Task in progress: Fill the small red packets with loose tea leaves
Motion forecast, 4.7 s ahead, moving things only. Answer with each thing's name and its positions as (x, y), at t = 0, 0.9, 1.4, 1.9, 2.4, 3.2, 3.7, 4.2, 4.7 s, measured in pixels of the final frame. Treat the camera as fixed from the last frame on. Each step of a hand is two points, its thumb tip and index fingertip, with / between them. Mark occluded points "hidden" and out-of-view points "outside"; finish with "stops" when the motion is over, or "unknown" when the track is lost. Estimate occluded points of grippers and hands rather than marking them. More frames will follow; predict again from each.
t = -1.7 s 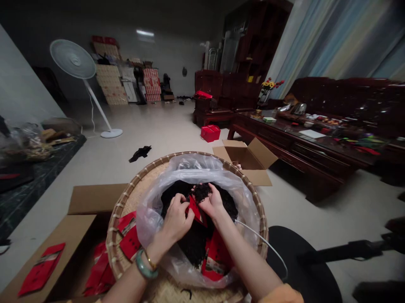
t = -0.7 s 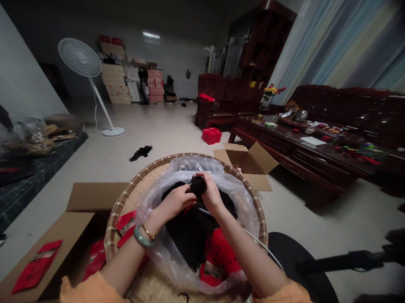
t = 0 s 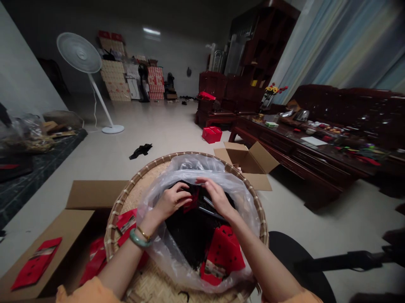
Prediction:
small red tea packet: (190, 199) (189, 208) (190, 208) (190, 218) (188, 223) (192, 226) (190, 216) (189, 214) (192, 225)
left hand: (189, 199)/(192, 198) (195, 211)/(197, 201) (197, 210)/(195, 201) (190, 201)/(195, 207) (191, 204)/(193, 206) (200, 226)/(195, 212) (186, 223)/(186, 215) (187, 206)/(192, 201) (183, 223)/(188, 222)
right hand: (204, 185)/(195, 182) (201, 199)/(195, 192) (193, 201)/(193, 198) (194, 200)/(195, 203) (192, 202)/(196, 204) (191, 203)/(194, 207) (199, 201)/(200, 203) (198, 201)/(196, 201) (194, 225)/(198, 222)

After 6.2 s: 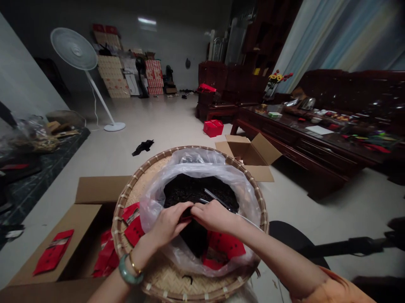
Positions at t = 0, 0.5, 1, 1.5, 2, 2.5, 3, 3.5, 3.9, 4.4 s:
small red tea packet: (187, 216) (190, 214) (192, 216) (187, 209) (182, 212) (173, 205) (175, 205) (180, 202) (179, 206) (179, 207)
left hand: (187, 221)/(192, 204) (186, 204)/(188, 208) (191, 200)/(193, 200) (193, 213)/(195, 205) (174, 217)/(191, 207) (164, 197)/(179, 195) (165, 200)/(178, 198) (176, 204)/(182, 189) (176, 205)/(181, 189) (173, 207)/(182, 189)
right hand: (196, 218)/(193, 214) (191, 205)/(191, 189) (192, 199)/(197, 201) (193, 202)/(190, 193) (197, 210)/(194, 210) (192, 201)/(188, 192) (190, 198)/(187, 195) (193, 185)/(188, 184) (188, 193)/(176, 191) (191, 189)/(183, 182)

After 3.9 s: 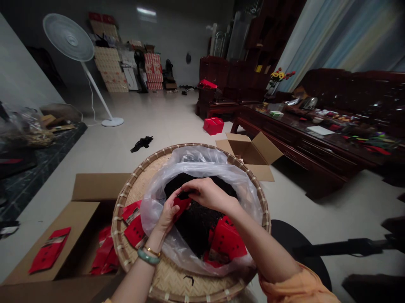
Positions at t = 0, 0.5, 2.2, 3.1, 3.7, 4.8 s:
small red tea packet: (181, 206) (182, 208) (181, 214) (188, 216) (187, 213) (188, 220)
black handheld heat sealer with white cord: (228, 204) (228, 204) (228, 204) (228, 204) (213, 201) (193, 197)
left hand: (179, 206)/(183, 189) (176, 208)/(184, 189) (171, 203)/(187, 197) (195, 207)/(197, 207) (193, 207)/(194, 202) (194, 208)/(196, 207)
right hand: (191, 194)/(179, 192) (194, 189)/(186, 183) (185, 208)/(185, 189) (190, 201)/(193, 204) (214, 209)/(213, 192) (195, 202)/(191, 197)

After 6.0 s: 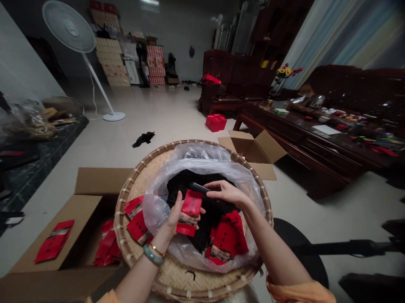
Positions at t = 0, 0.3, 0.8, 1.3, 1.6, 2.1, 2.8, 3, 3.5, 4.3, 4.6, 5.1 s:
small red tea packet: (189, 213) (189, 217) (190, 221) (190, 222) (190, 222) (188, 222) (190, 215) (191, 218) (194, 218) (116, 205) hidden hidden
small red tea packet: (225, 238) (225, 238) (225, 238) (225, 238) (225, 238) (225, 238) (225, 238) (225, 238) (225, 238) (225, 238) (226, 242) (208, 221)
black handheld heat sealer with white cord: (204, 190) (198, 195) (200, 200) (200, 200) (200, 200) (199, 200) (213, 182) (204, 187) (208, 184) (225, 187) (226, 187) (229, 198)
left hand: (182, 191)/(202, 205) (183, 192)/(202, 205) (190, 194)/(195, 195) (190, 195)/(196, 196) (190, 195)/(195, 196) (189, 195)/(195, 196) (195, 199)/(195, 197) (195, 198)/(195, 201) (191, 194)/(201, 198) (203, 205)/(205, 206) (222, 235)/(227, 225) (204, 206)/(202, 202)
right hand: (206, 195)/(201, 188) (199, 200)/(196, 195) (199, 204)/(194, 197) (199, 205)/(194, 198) (199, 205)/(194, 199) (198, 205)/(194, 199) (204, 195)/(205, 186) (197, 202)/(198, 193) (200, 200)/(202, 189) (220, 193)/(221, 185) (222, 195)/(226, 183) (211, 206)/(204, 197)

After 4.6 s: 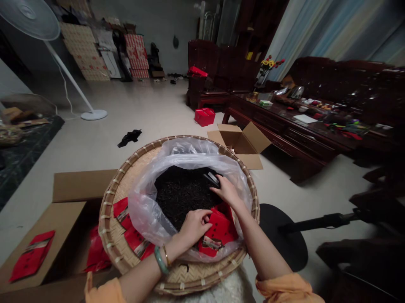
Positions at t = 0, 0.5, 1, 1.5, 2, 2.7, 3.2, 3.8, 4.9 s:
small red tea packet: (215, 232) (195, 215) (190, 216) (189, 219) (182, 215) (187, 213) (189, 211) (188, 207) (170, 192)
black handheld heat sealer with white cord: (214, 180) (215, 191) stops
left hand: (211, 226)/(216, 216) (192, 201)/(190, 197) (189, 198)/(186, 195) (189, 198)/(190, 199) (187, 197)/(187, 200) (190, 202)/(190, 207) (189, 198)/(191, 199) (195, 213)/(194, 201) (176, 193)/(169, 186)
right hand: (211, 189)/(215, 176) (199, 201)/(191, 192) (198, 205)/(189, 195) (192, 204)/(190, 208) (192, 204)/(193, 207) (190, 216)/(189, 223) (194, 206)/(188, 219) (191, 203)/(186, 216) (189, 215)/(183, 190)

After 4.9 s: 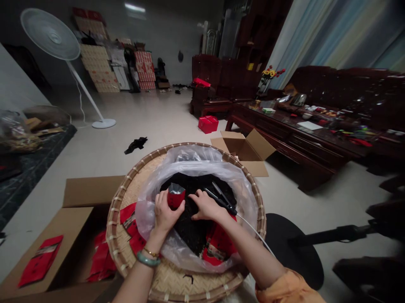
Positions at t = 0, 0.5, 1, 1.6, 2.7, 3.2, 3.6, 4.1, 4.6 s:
small red tea packet: (176, 198) (177, 200) (180, 199) (188, 193) (186, 197) (188, 200) (186, 208) stops
handful of dark tea leaves: hidden (195, 203) (203, 192) (193, 185) (185, 191) hidden hidden hidden hidden
left hand: (182, 199)/(175, 192) (184, 201)/(175, 195) (185, 201)/(177, 190) (190, 198)/(185, 184) (194, 201)/(181, 191) (195, 204)/(184, 194) (190, 198)/(188, 198) (186, 201)/(186, 196) (194, 214)/(196, 206)
right hand: (194, 223)/(188, 197) (196, 213)/(191, 199) (202, 198)/(198, 192) (199, 188)/(189, 182) (191, 190)/(185, 188) (188, 181)/(182, 181) (193, 196)/(195, 198) (194, 212)/(191, 211) (197, 215)/(186, 210)

